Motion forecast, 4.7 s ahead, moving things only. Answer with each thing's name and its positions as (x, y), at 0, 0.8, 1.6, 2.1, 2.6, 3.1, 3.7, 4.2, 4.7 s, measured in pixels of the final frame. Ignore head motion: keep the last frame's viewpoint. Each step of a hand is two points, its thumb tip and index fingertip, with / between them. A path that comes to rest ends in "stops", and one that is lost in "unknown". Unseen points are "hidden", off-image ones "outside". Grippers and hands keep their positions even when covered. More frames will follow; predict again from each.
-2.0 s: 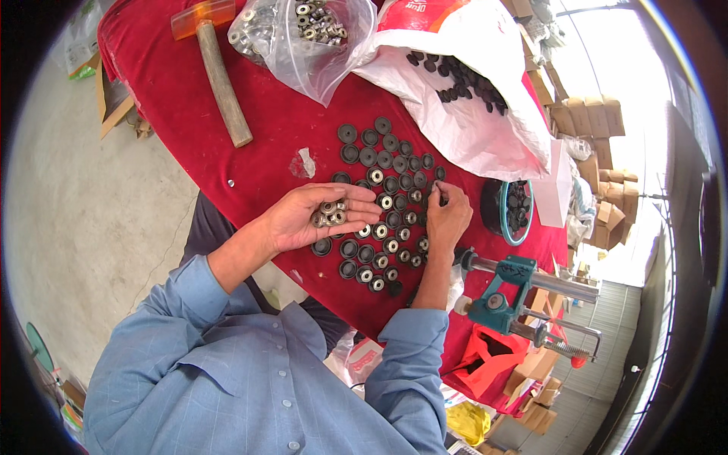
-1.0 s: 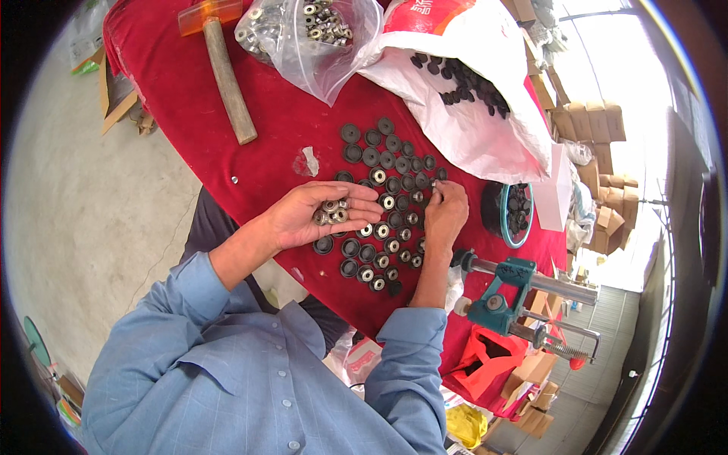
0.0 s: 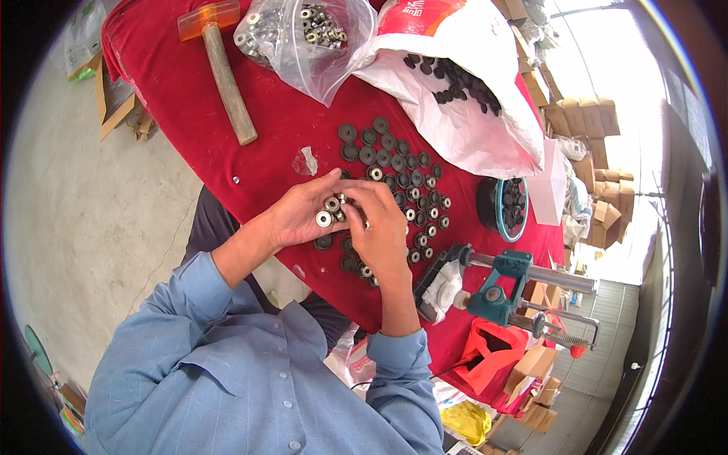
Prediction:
left hand: (335, 168)/(368, 186) (344, 182)/(371, 191) (338, 171)/(369, 185) (333, 161)/(369, 175) (330, 161)/(367, 178) unknown
right hand: (351, 205)/(351, 188) (422, 184)/(425, 177) (422, 191)/(420, 175) (339, 216)/(343, 195) (406, 167)/(413, 160) (400, 171)/(401, 159) (398, 183)/(400, 161) (349, 204)/(350, 184) (390, 162)/(391, 152)

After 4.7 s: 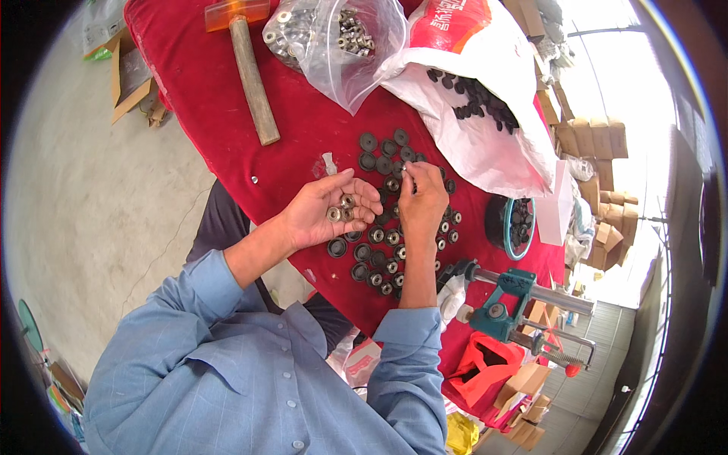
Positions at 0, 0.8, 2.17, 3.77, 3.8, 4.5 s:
handful of metal bearings: (341, 209) (340, 203) (326, 188) hidden hidden hidden
left hand: (345, 166)/(372, 195) (339, 158)/(378, 178) (317, 149)/(359, 154) (360, 186)/(376, 196) (360, 188)/(377, 195) (366, 198)/(377, 196)
right hand: (407, 174)/(409, 164) (388, 201)/(393, 181) (382, 192)/(384, 164) (407, 159)/(411, 150) (408, 160)/(411, 150) (415, 130)/(415, 112)

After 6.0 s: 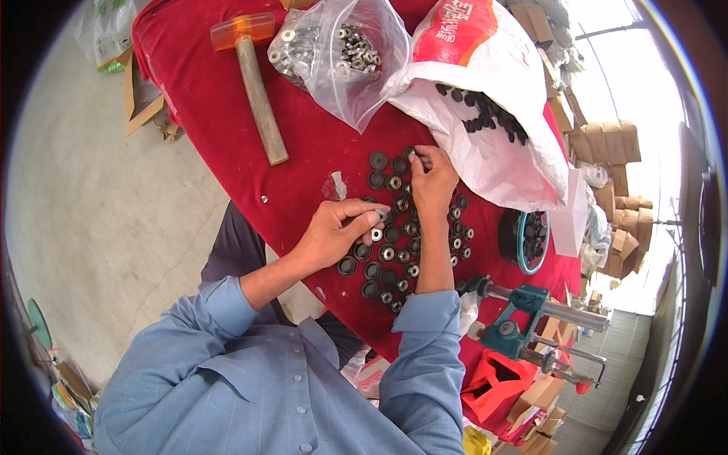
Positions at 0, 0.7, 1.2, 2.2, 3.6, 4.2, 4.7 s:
orange-headed mallet with wooden handle: (250, 74) (250, 74) (250, 74) (250, 74) (378, 285) (425, 351) (399, 346)
small metal bearing: (381, 215) (366, 183) hidden hidden (382, 163) stops
left hand: (376, 215)/(386, 210) (361, 185)/(372, 176) (372, 160)/(382, 151) (357, 150)/(373, 139) (356, 335)/(354, 304) (351, 299)/(376, 286) (347, 304)/(376, 289)
right hand: (414, 156)/(419, 148) (408, 176)/(410, 150) (449, 230)/(460, 210) (402, 320)/(409, 311) (386, 340)/(415, 311) (405, 375)/(433, 357) (383, 375)/(404, 350)

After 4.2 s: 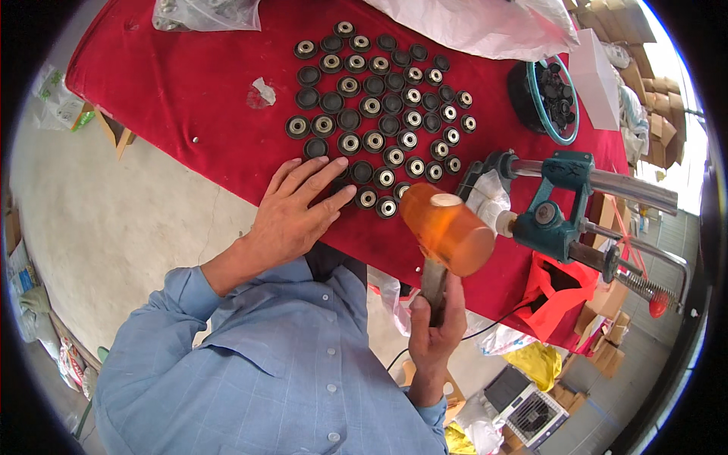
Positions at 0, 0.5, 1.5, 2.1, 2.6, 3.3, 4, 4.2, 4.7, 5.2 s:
orange-headed mallet with wooden handle: (437, 264) (406, 262) (422, 280) (426, 250) (450, 262) (421, 206) (479, 231) (432, 219) (450, 216) (474, 214)
left hand: (332, 215)/(352, 191) (334, 223)/(361, 195) (335, 219)/(344, 194) (336, 225)/(358, 183) (337, 227)/(367, 196) stops
right hand: (423, 300)/(453, 270) (398, 303)/(415, 267) (405, 311)/(432, 279) (413, 287)/(440, 252) (428, 294)/(460, 263) (419, 251)/(441, 216) (456, 264)/(495, 241) (435, 258)/(467, 226) (439, 255)/(464, 226) (448, 269)/(485, 245)

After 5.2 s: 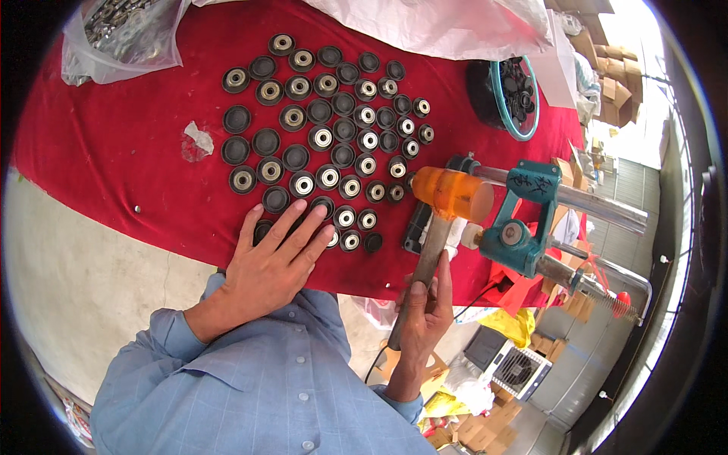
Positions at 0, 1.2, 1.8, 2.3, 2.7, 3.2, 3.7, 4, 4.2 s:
orange-headed mallet with wooden handle: (438, 231) (467, 224) (473, 227) (482, 212) (472, 189) (477, 157) (433, 160) (448, 134) (416, 124)
right hand: (418, 285)/(451, 256) (436, 276)/(471, 246) (431, 274)/(464, 245) (440, 261)/(474, 231) (442, 243)/(470, 211) (443, 211)/(474, 176) (424, 225)/(444, 188) (420, 200)/(443, 161) (410, 188)/(427, 148)

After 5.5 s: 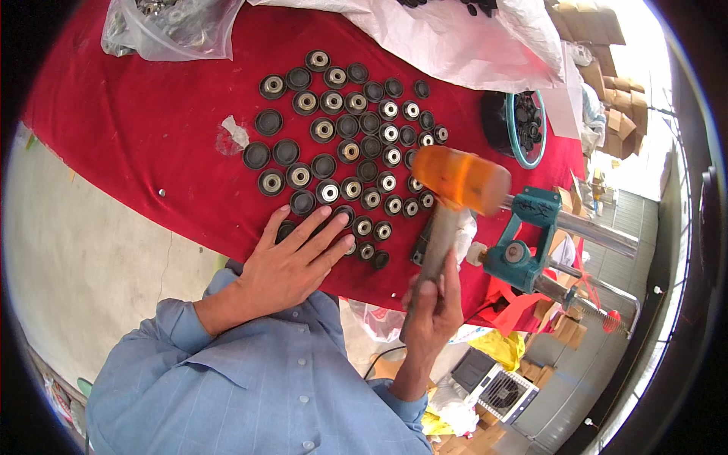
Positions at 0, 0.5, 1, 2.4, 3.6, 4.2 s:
orange-headed mallet with wooden handle: (445, 223) (416, 256) (384, 239) (379, 144) (357, 151) (305, 126)
right hand: (423, 282)/(446, 249) (403, 305)/(420, 273) (381, 298)/(397, 264) (383, 211)/(399, 171) (367, 221)/(376, 180) (336, 204)/(338, 159)

